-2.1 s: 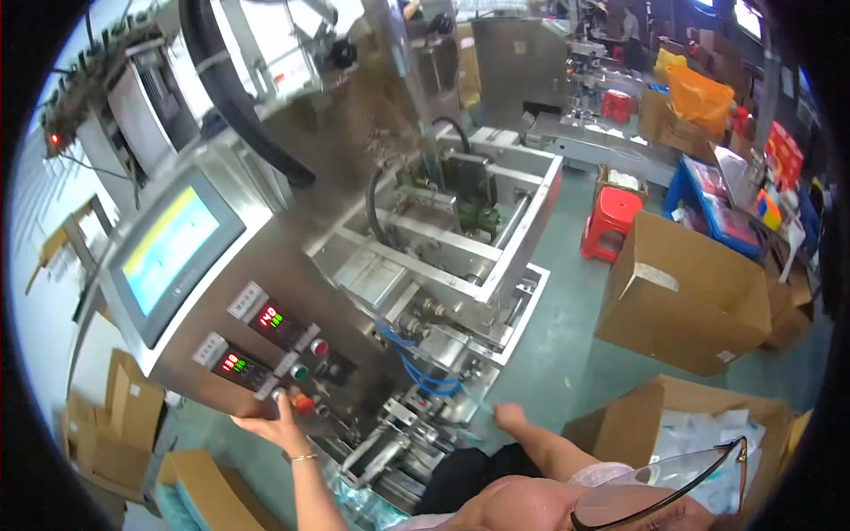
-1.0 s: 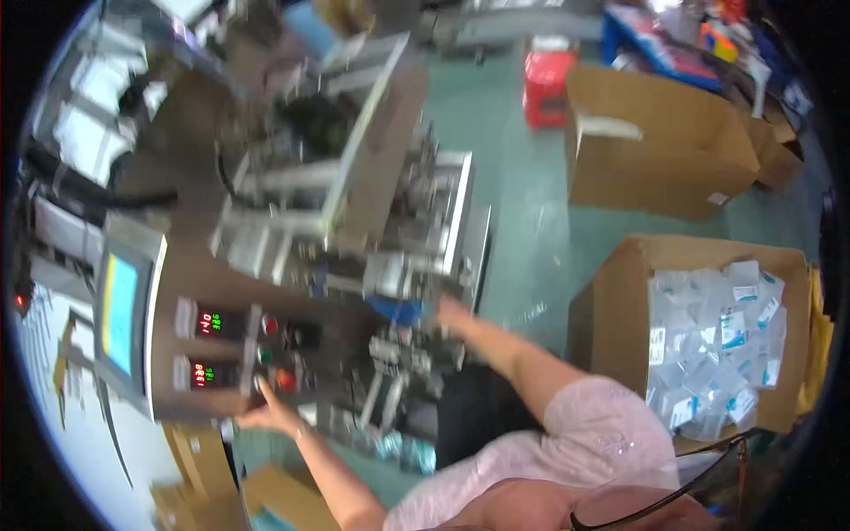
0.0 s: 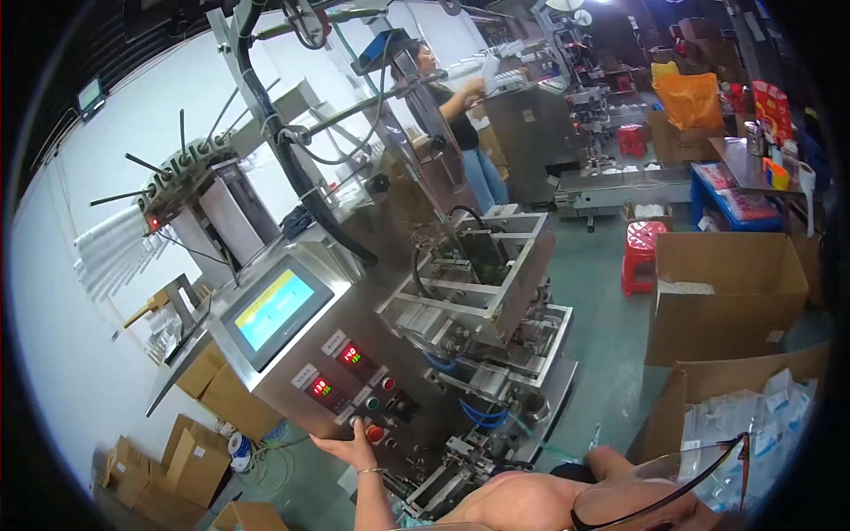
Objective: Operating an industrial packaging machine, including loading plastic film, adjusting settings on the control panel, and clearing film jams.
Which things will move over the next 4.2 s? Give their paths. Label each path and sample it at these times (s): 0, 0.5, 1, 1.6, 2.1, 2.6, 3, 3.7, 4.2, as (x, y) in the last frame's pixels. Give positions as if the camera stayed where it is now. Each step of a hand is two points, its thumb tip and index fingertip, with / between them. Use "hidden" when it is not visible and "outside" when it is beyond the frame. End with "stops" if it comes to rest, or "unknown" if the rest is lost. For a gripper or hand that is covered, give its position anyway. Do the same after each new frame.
teal and clear plastic film strip: (547, 446) (514, 438) (508, 455) (579, 432) (595, 450) (518, 442) (525, 434) (511, 432) (521, 444)
right hand: (595, 464)/(595, 462) (518, 435)/(526, 417) (507, 442)/(524, 426) (562, 451)/(563, 451) (617, 462)/(620, 458) (509, 423)/(510, 421) (542, 452)/(544, 448) (535, 458)/(538, 453) (525, 449)/(532, 433)

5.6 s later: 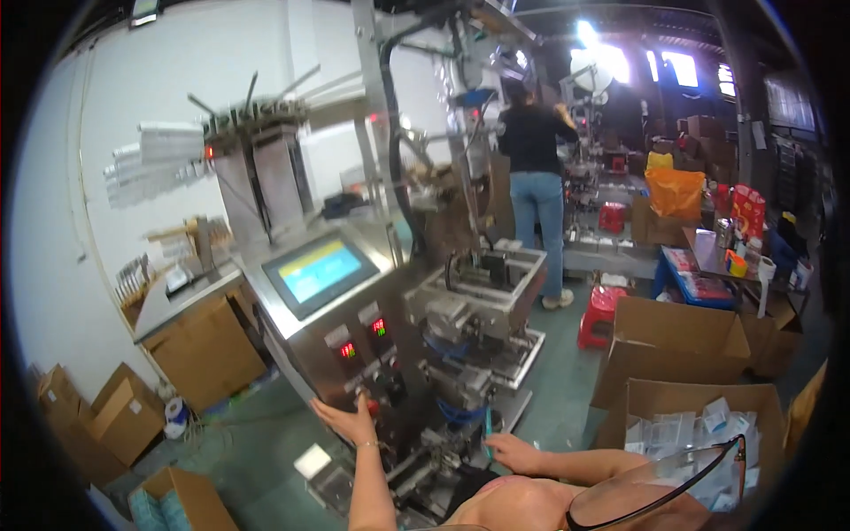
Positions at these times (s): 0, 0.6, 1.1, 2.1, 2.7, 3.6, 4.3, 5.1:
teal and clear plastic film strip: (489, 430) (507, 424) (511, 416) (514, 423) stops
left hand: (361, 395)/(315, 397) (383, 404)/(386, 385) (396, 385)/(390, 374) (356, 508)/(357, 503) (381, 517)/(378, 507) (336, 506)/(329, 508) (375, 510)/(372, 506) (357, 494)/(354, 499)
right hand: (500, 457)/(497, 453) (517, 438)/(534, 429) (519, 439)/(516, 419) (524, 443)/(525, 427) (520, 444)/(521, 429) (518, 445)/(518, 429) (518, 444)/(518, 429) (516, 445)/(516, 422)

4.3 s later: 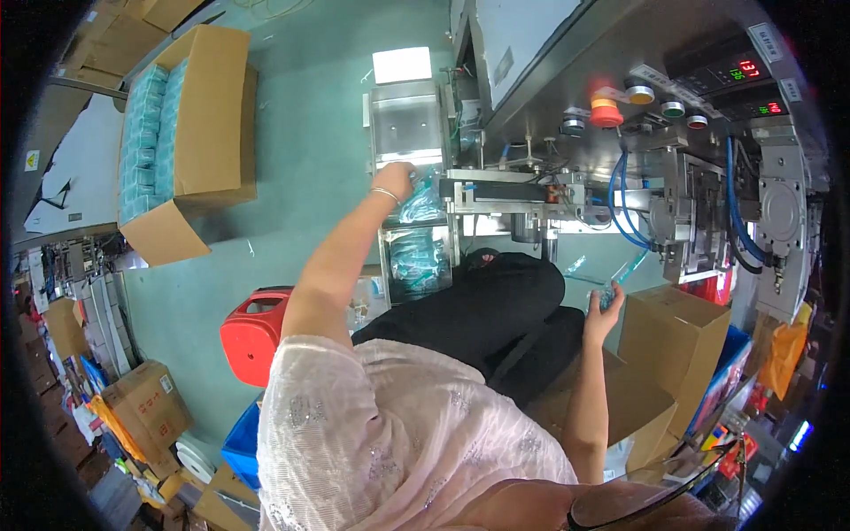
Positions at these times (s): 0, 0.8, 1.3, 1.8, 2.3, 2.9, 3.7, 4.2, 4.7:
teal and clear plastic film strip: (622, 275) (618, 277) (605, 264) (607, 256) (594, 239) (592, 236) (578, 332) (562, 286) (562, 286)
left hand: (411, 181)/(413, 173) (414, 157)/(403, 156) (537, 211)/(586, 197) (631, 130)/(655, 110) (587, 245)/(590, 250) (570, 226)/(572, 232) (619, 235)/(628, 213) (647, 201)/(655, 202) (619, 196)/(636, 201)
right hand: (598, 291)/(615, 282) (596, 289)/(623, 276) (578, 279)/(611, 266) (578, 276)/(612, 265) (585, 261)/(597, 254) (576, 268)/(583, 255) (576, 341)/(575, 340) (537, 319)/(535, 320) (551, 321)/(546, 323)

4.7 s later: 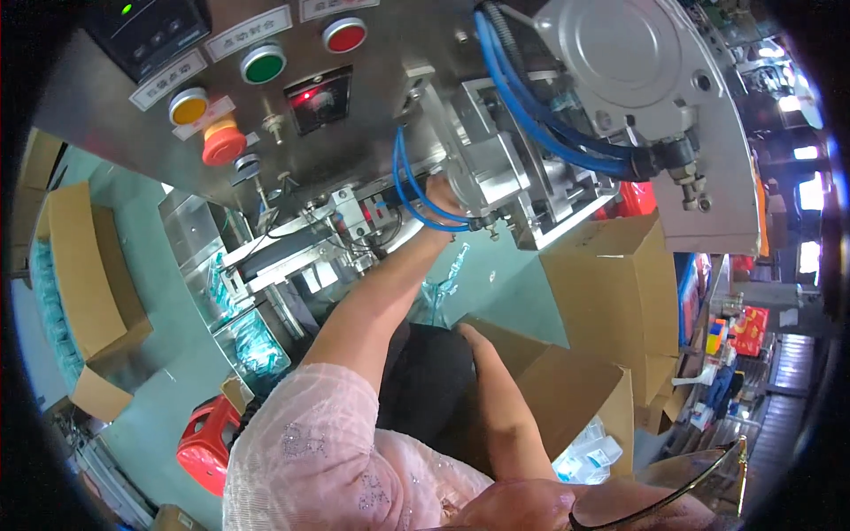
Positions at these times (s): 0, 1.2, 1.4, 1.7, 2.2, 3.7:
bunch of teal and clear plastic packets: hidden (417, 180) (444, 294) (340, 345) (219, 316) (580, 304)
left hand: (441, 172)/(464, 165) (430, 218)/(432, 207) (452, 307)/(451, 292) (354, 356)/(360, 330) (251, 330)/(244, 314) (574, 311)/(581, 289)
right hand: (451, 331)/(451, 335) (451, 324)/(453, 320) (470, 327)/(470, 323) (482, 323)/(480, 318) (485, 329)/(489, 320) (582, 312)/(595, 302)

